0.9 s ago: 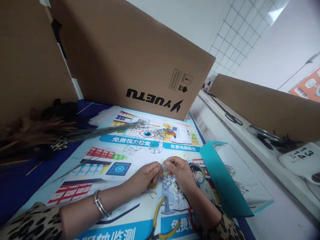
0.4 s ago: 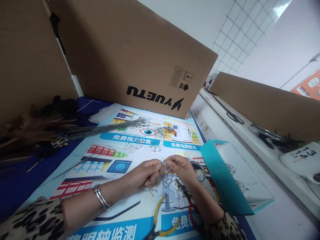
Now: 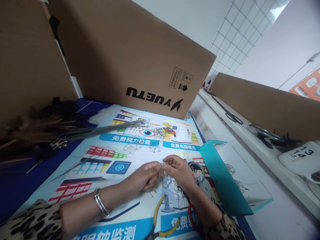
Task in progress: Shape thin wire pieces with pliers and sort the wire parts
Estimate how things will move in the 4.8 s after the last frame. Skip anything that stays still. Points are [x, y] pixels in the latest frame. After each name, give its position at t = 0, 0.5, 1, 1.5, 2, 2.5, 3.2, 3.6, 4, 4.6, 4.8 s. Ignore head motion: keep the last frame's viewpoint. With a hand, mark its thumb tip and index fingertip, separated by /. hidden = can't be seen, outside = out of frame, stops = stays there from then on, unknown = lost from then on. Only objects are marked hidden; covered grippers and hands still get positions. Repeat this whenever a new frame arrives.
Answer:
small shaped silver wire piece: [163, 169] [163, 168] [165, 168] [167, 169] [166, 170] [165, 168] [180, 167] hidden hidden hidden hidden
thin looped wire piece: hidden hidden hidden hidden hidden hidden hidden [168, 167] [174, 167] [177, 164] [178, 159]
left hand: [161, 165]/[161, 174] [160, 167]/[161, 173] [162, 167]/[162, 175] [164, 168]/[163, 176] [165, 165]/[161, 174] [162, 164]/[162, 171] [153, 155]/[155, 162] [153, 157]/[154, 163] stops
right hand: [165, 165]/[164, 162] [166, 161]/[164, 168] [171, 160]/[167, 162] [172, 161]/[168, 166] [169, 163]/[166, 168] [168, 161]/[168, 166] [182, 161]/[180, 162] [172, 166]/[169, 166] [177, 162]/[175, 163] [178, 157]/[178, 158] [180, 155]/[179, 156]

